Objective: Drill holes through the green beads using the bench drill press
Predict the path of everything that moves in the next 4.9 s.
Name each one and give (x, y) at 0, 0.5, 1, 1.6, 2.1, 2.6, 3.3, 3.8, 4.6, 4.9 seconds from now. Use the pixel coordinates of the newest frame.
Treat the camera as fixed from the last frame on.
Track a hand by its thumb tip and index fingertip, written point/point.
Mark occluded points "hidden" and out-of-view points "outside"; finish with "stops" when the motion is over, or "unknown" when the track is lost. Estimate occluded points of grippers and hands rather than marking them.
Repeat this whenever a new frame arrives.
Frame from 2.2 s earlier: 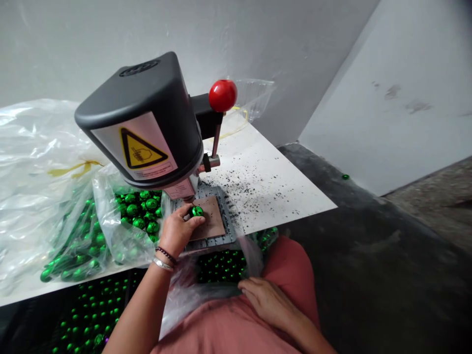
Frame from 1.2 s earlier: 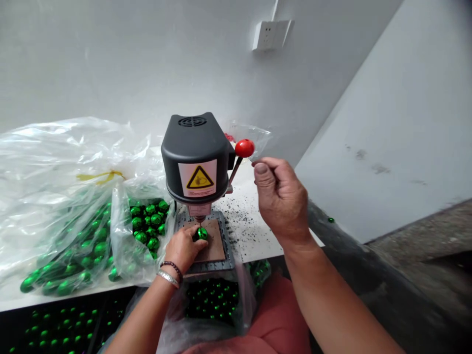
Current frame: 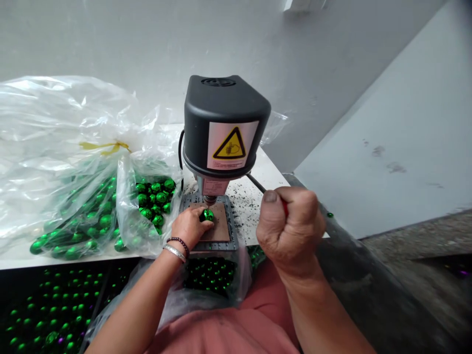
drill press lever with red knob: (282, 207) (275, 216) (297, 159) (301, 148) (296, 151) (298, 157) (296, 165) (295, 168) (287, 196) (280, 210)
shiny green bead: hidden hidden hidden (191, 225) (201, 210) (202, 213) (201, 211) (207, 213) stops
left hand: (211, 222)/(207, 216) (211, 223)/(207, 213) (210, 221)/(204, 216) (190, 206)/(196, 213) (207, 214)/(202, 204) (205, 219)/(203, 206) (203, 216)/(201, 204) (211, 219)/(209, 208) stops
right hand: (268, 195)/(270, 202) (261, 207)/(265, 209) (286, 151)/(276, 161) (296, 131)/(282, 150) (292, 140)/(283, 152) (298, 150)/(283, 157) (288, 155)/(285, 166) (291, 160)/(282, 167) (271, 185)/(278, 198) (263, 201)/(269, 204)

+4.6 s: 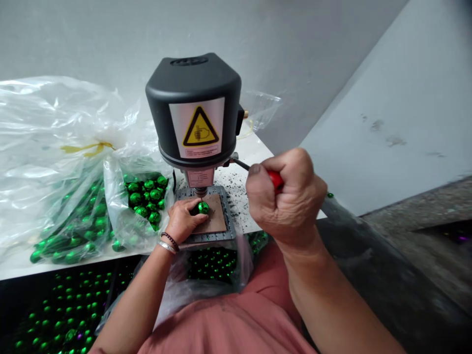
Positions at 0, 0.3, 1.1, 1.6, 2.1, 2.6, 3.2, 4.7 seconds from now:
drill press lever with red knob: (273, 180) (267, 196) (277, 152) (278, 149) (279, 156) (277, 159) (278, 166) (279, 139)
shiny green bead: hidden hidden hidden hidden hidden (184, 203) (191, 207) (195, 204)
left hand: (207, 215)/(205, 203) (207, 215)/(205, 202) (206, 216)/(203, 203) (160, 199)/(161, 186) (160, 215)/(163, 208) (189, 206)/(186, 197) (189, 211)/(193, 197) (197, 209)/(197, 201)
right hand: (254, 170)/(262, 183) (250, 188)/(254, 191) (260, 145)/(260, 155) (260, 138)/(260, 147) (258, 147)/(261, 152) (258, 150)/(260, 156) (262, 154)/(259, 159) (261, 123)/(267, 142)

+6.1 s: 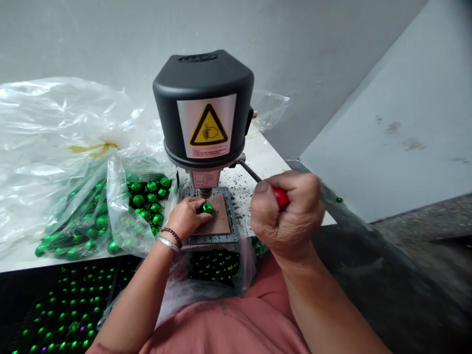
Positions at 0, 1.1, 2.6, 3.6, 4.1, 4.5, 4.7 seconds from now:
drill press lever with red knob: (279, 198) (288, 116) (279, 93) (285, 181) (275, 205) (266, 212) (279, 202)
shiny green bead: hidden (189, 231) (206, 207) stops
left hand: (209, 215)/(208, 203) (210, 236)/(207, 218) (209, 211)/(206, 199) (209, 215)/(205, 202) (210, 214)/(207, 202) stops
right hand: (260, 189)/(263, 195) (270, 100)/(272, 121) (257, 80)/(271, 100) (262, 171)/(268, 177) (254, 194)/(259, 200) (252, 203)/(254, 216) (258, 188)/(256, 195)

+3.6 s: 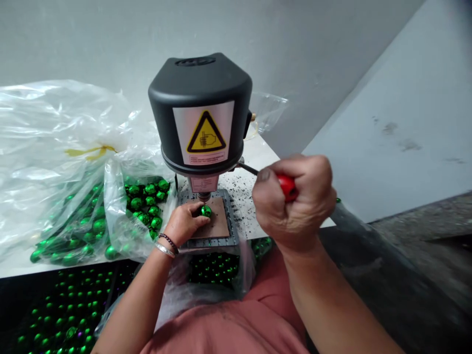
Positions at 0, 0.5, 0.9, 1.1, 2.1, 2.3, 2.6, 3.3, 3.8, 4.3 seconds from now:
drill press lever with red knob: (285, 187) (275, 210) (265, 217) (278, 208) (289, 127) (290, 127) (289, 133) (290, 140) (292, 144) (291, 151)
shiny green bead: hidden hidden hidden hidden hidden (162, 194) (180, 202) (191, 211) (200, 209) (206, 211)
shiny green bead: hidden hidden hidden hidden hidden (158, 208) (171, 217) (180, 226) hidden hidden
left hand: (208, 218)/(204, 204) (208, 217)/(206, 205) (208, 218)/(208, 208) (208, 218)/(209, 207) (162, 203)/(157, 192) (159, 196)/(160, 186) (175, 202)/(179, 192) (190, 211)/(190, 207) (204, 214)/(201, 205) (210, 217)/(208, 204)
right hand: (261, 176)/(267, 183) (253, 199)/(258, 205) (251, 208)/(253, 221) (257, 193)/(255, 200) (268, 111)/(267, 125) (267, 113)/(268, 126) (268, 116)/(268, 130) (270, 121)/(273, 136) (273, 124)/(277, 142) (271, 134)/(274, 147)

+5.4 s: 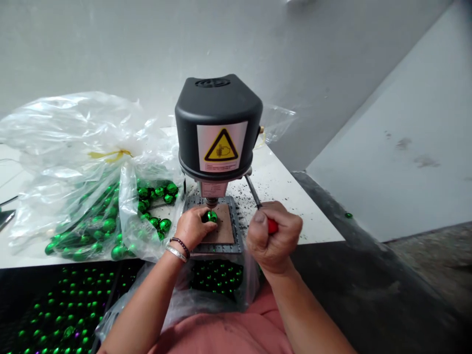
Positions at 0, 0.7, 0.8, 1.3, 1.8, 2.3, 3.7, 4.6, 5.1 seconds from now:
drill press lever with red knob: (270, 225) (294, 132) (295, 132) (297, 135) (300, 142) (291, 201) (299, 144) (300, 155) (299, 165)
shiny green bead: (211, 216) (218, 264) hidden hidden hidden hidden hidden hidden hidden
shiny green bead: hidden (191, 232) (189, 226) (200, 214) (210, 216) (212, 216) (214, 238) hidden hidden
shiny green bead: hidden hidden hidden hidden hidden hidden hidden (178, 205) (205, 212)
shiny green bead: hidden hidden hidden hidden hidden hidden hidden (174, 222) (194, 228)
left hand: (215, 223)/(214, 214) (202, 209)/(202, 215) (184, 195)/(194, 211) (207, 218)/(204, 206) (213, 222)/(211, 208) (214, 223)/(216, 212) (222, 248)/(219, 230) (175, 201)/(183, 202) (207, 213)/(204, 210)
right hand: (255, 215)/(259, 220) (269, 116)/(280, 131) (269, 114)/(279, 132) (273, 119)/(283, 137) (277, 124)/(285, 143) (266, 187)/(275, 194) (276, 125)/(280, 145) (278, 139)/(282, 152) (278, 146)/(285, 161)

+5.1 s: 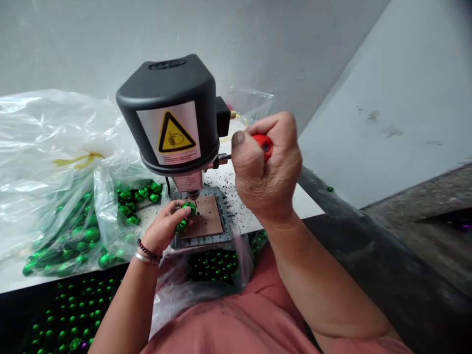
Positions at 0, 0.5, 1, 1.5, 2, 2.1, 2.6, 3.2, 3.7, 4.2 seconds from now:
drill press lever with red knob: (261, 148) (260, 133) (247, 94) (246, 92) (250, 99) (260, 129) (256, 197) (247, 212) (258, 113) (257, 113)
shiny green bead: (190, 207) (185, 209) (187, 211) (192, 209) (198, 211) (199, 211) (198, 210) (199, 211) (201, 234) hidden
left hand: (191, 208)/(190, 206) (184, 209)/(186, 207) (189, 211)/(190, 210) (198, 214)/(195, 205) (202, 217)/(200, 204) (202, 217)/(200, 206) (202, 217)/(200, 207) (202, 218)/(200, 206) (206, 246)/(206, 233) (190, 221)/(185, 212)
right hand: (238, 131)/(249, 146) (238, 114)/(250, 134) (224, 80)/(243, 104) (223, 79)/(244, 102) (227, 86)/(245, 106) (238, 118)/(247, 135) (238, 189)/(242, 191) (234, 204)/(236, 207) (234, 99)/(244, 115) (236, 102)/(243, 120)

